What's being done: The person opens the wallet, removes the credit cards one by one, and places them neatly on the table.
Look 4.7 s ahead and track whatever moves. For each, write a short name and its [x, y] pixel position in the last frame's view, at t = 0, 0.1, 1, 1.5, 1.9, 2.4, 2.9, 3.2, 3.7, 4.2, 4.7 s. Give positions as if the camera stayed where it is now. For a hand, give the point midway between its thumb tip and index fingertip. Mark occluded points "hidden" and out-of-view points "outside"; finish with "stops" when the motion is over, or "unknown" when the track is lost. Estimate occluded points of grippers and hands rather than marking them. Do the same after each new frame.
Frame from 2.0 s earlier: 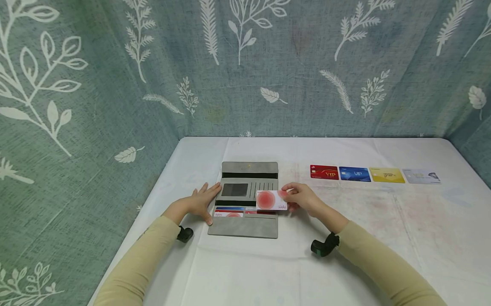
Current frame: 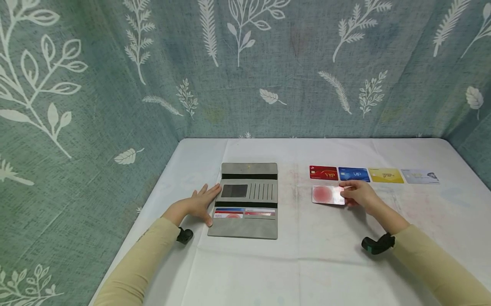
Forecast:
right hand: [329, 188] [329, 188] [325, 189] [323, 192] [324, 191] [318, 189] [288, 199] [273, 210] [266, 217] stops

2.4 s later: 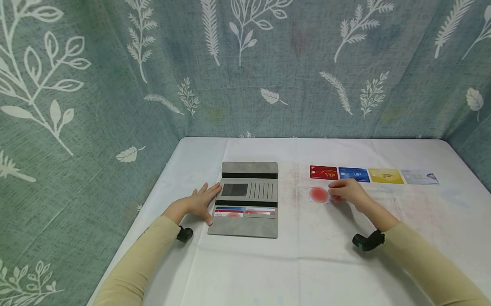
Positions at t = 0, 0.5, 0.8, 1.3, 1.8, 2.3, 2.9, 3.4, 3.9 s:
right hand: [318, 189] [288, 199] [274, 209] [266, 216] [265, 215] [264, 214] stops

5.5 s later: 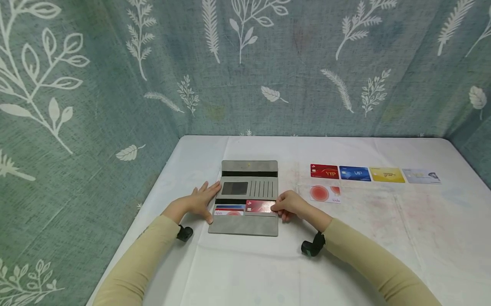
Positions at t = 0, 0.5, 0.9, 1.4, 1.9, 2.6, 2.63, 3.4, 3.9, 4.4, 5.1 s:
red VIP card: [261, 207] [261, 204] [260, 205] [260, 203] [262, 201] [274, 197] [274, 197] [307, 192] [328, 191] [348, 192] [363, 193]
right hand: [265, 209] [264, 203] [263, 202] [263, 201] [264, 196] [277, 192] [278, 192] [311, 186] [331, 185] [348, 188] [368, 189]

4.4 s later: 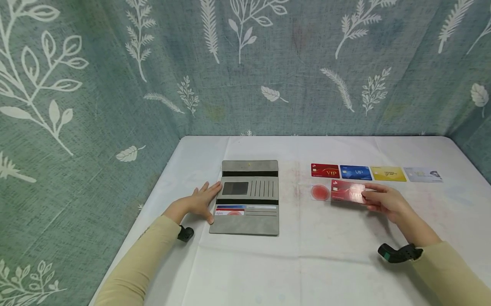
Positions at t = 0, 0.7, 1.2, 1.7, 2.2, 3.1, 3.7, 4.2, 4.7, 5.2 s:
red VIP card: [348, 191] [364, 193] [362, 194] stops
right hand: [348, 187] [369, 188] [367, 189] [363, 190] [360, 195] [358, 189] [322, 190] [288, 200] [267, 208] [265, 210]

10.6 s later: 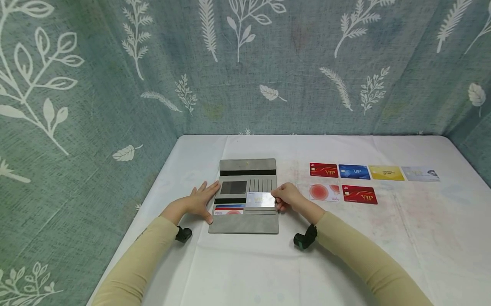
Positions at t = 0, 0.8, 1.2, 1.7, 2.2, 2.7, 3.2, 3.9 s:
silver-white VIP card: [261, 200] [260, 198] [264, 195] [268, 193] [287, 190] [310, 188] [338, 185] [375, 192]
right hand: [264, 196] [263, 193] [266, 189] [270, 189] [290, 186] [314, 185] [344, 181] [380, 189]

